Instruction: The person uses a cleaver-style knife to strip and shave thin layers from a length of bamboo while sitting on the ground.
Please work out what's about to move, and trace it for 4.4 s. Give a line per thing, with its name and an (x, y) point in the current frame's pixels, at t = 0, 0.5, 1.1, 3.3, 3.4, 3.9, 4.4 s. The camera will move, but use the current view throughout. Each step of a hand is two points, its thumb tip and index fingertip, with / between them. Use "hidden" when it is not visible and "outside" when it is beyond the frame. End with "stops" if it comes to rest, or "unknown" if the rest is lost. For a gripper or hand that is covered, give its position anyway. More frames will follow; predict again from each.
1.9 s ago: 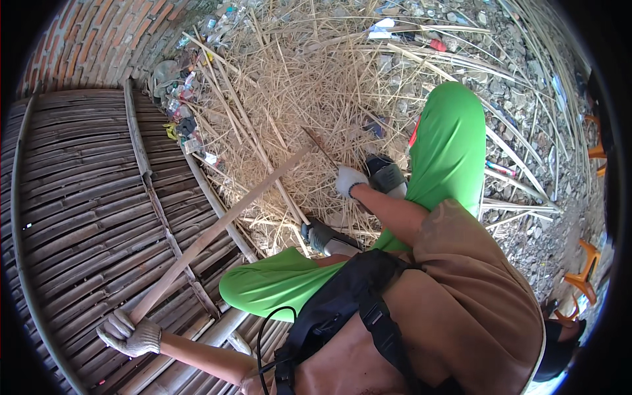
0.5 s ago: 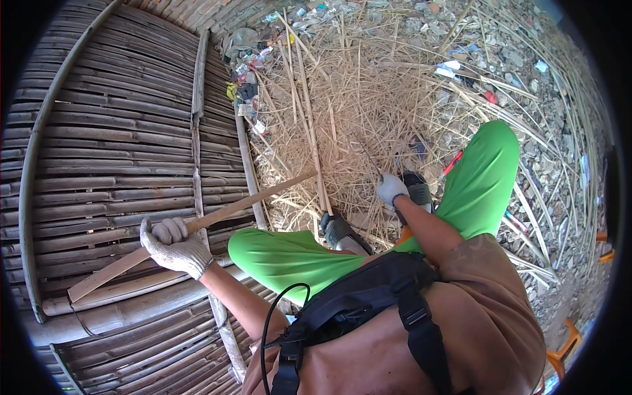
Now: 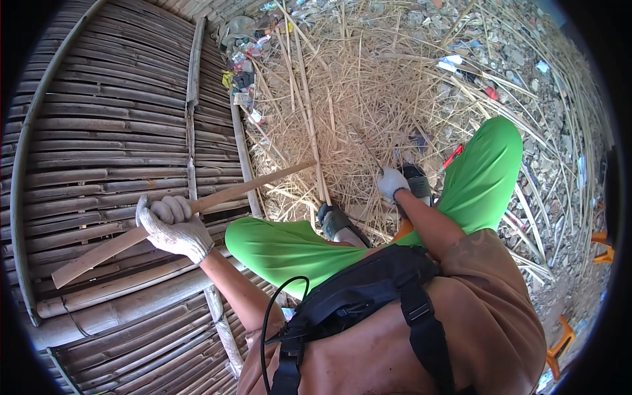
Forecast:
flat bamboo strip: (205, 203) (206, 191) (220, 181) hidden (217, 171) (198, 210) (217, 223)
cleaver-style knife: (375, 160) (366, 168) (360, 166) (379, 135) (381, 138) (377, 177) (331, 192)
left hand: (144, 206)/(148, 195) (148, 190)/(155, 182) (148, 181)/(155, 173) unknown
right hand: (380, 175)/(383, 173) (371, 184)/(376, 180) (365, 186)/(372, 184) (392, 139)/(394, 131) (393, 143)/(395, 134) (371, 190)/(371, 196) (332, 197)/(340, 201)

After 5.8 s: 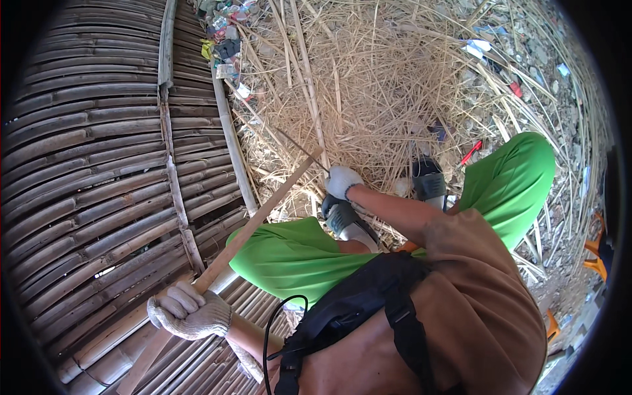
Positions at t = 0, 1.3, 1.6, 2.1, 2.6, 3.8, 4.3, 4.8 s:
flat bamboo strip: (223, 260) (221, 245) (219, 244) (217, 246) (220, 245) outside stops
cleaver-style knife: (314, 160) (309, 156) (312, 159) (311, 156) (304, 165) (344, 229) stops
left hand: (155, 307)/(158, 303) (147, 289)/(149, 283) (147, 283)/(147, 278) (150, 279)/(153, 278) (151, 281)/(154, 281) outside outside outside

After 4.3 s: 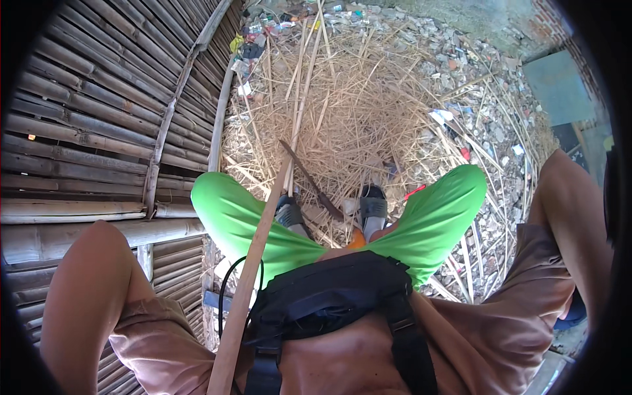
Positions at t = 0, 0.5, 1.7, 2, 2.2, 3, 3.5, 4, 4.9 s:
flat bamboo strip: (252, 265) (252, 265) (252, 265) (252, 265) (252, 265) (252, 265) (252, 265) (252, 265) (184, 159)
cleaver-style knife: (311, 182) (311, 182) (311, 182) (311, 182) (311, 182) (311, 182) (311, 182) (311, 182) (310, 159)
left hand: outside outside outside outside outside outside outside outside (97, 177)/(102, 154)

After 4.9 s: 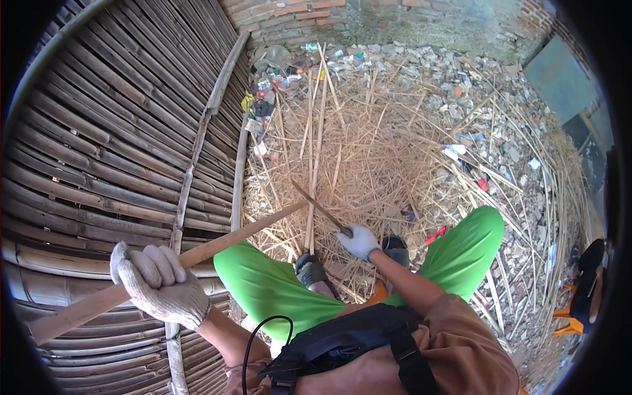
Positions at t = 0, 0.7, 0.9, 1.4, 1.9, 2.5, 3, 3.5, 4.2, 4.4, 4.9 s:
flat bamboo strip: (197, 255) (240, 227) (233, 226) (221, 227) (234, 223) (248, 215) (246, 232) (242, 213) (247, 211) stops
cleaver-style knife: (330, 216) (330, 228) (328, 236) (333, 238) (345, 229) (348, 224) (341, 233) (307, 234) (313, 230) (293, 235) (320, 237)
left hand: (124, 261)/(126, 242) (167, 232)/(167, 225) (163, 231)/(163, 226) (161, 235)/(161, 228) (171, 234)/(172, 222) (193, 217)/(202, 207) (196, 249)/(202, 246) (188, 217)/(192, 207) (195, 206)/(196, 203) (189, 202)/(190, 198) (190, 201)/(191, 204)
right hand: (340, 238)/(347, 235) (335, 244)/(340, 249) (336, 247)/(340, 251) (332, 246)/(338, 251) (340, 243)/(344, 249) (349, 230)/(353, 232) (344, 239)/(348, 239) (318, 241)/(321, 242) (316, 239)/(321, 242) (306, 245)/(310, 246) (326, 245)/(329, 247)

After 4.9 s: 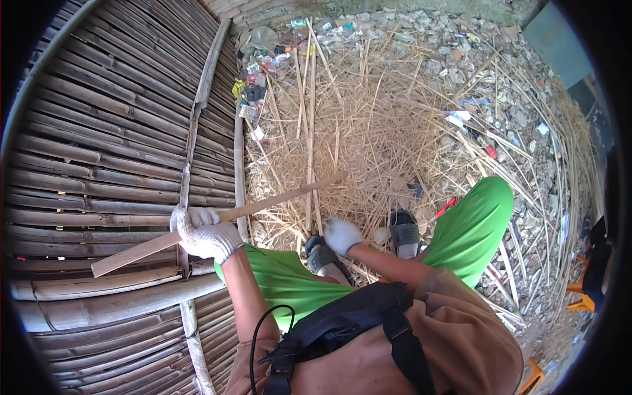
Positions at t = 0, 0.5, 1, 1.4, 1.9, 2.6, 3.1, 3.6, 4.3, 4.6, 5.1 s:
flat bamboo strip: (228, 214) (211, 183) (221, 179) (219, 183) (208, 206) (219, 189) (221, 189) (187, 193) (188, 179) (190, 188) (189, 181)
cleaver-style knife: (322, 219) (340, 206) (242, 181) (294, 195) (293, 204) (264, 196) (272, 197) (356, 196) (348, 190) (292, 190) (319, 192)
left hand: (179, 212)/(180, 215) (155, 193)/(168, 179) (163, 190)/(182, 180) (161, 200)/(176, 191) (159, 220)/(173, 216) (160, 202)/(177, 199) (156, 206)/(173, 201) (162, 189)/(167, 182) (98, 196)/(120, 155) (100, 210)/(127, 169) (122, 186)/(136, 176)
right hand: (327, 229)/(332, 230) (335, 222)/(342, 225) (277, 211)/(283, 209) (300, 210)/(307, 213) (302, 223)/(307, 225) (299, 222)/(303, 222) (303, 222)/(307, 223) (361, 213)/(368, 214) (355, 213)/(360, 217) (310, 212)/(315, 213) (319, 202)/(323, 215)

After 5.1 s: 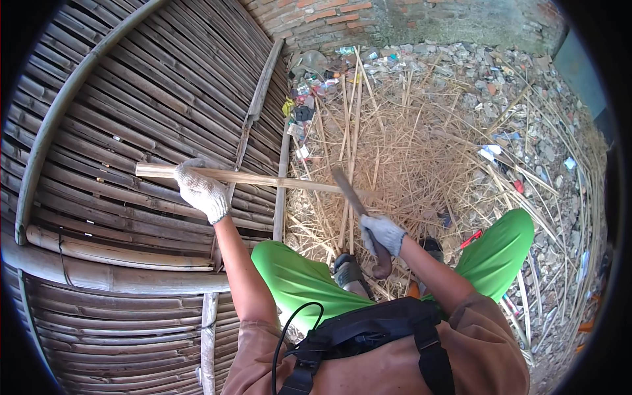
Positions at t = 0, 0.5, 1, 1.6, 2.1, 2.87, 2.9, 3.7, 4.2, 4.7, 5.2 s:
flat bamboo strip: (247, 179) (246, 181) (248, 185) (240, 174) (249, 198) (239, 206) (239, 207) (232, 209) (235, 209) (237, 213) (229, 206)
cleaver-style knife: (359, 209) (344, 206) (363, 213) (410, 237) stops
left hand: (185, 169)/(198, 165) (182, 175)/(197, 169) (189, 178)/(198, 174) (239, 167)/(241, 162) (238, 185)/(241, 189) (233, 192)/(240, 202) (231, 193)/(238, 204) (232, 196)/(242, 210) (238, 195)/(245, 206) (240, 199)/(248, 209) (258, 194)/(264, 204)
right hand: (358, 218)/(361, 230) (343, 214)/(346, 230) (361, 220)/(363, 233) (405, 244)/(403, 251) (402, 245)/(401, 248) (406, 251)/(408, 252) stops

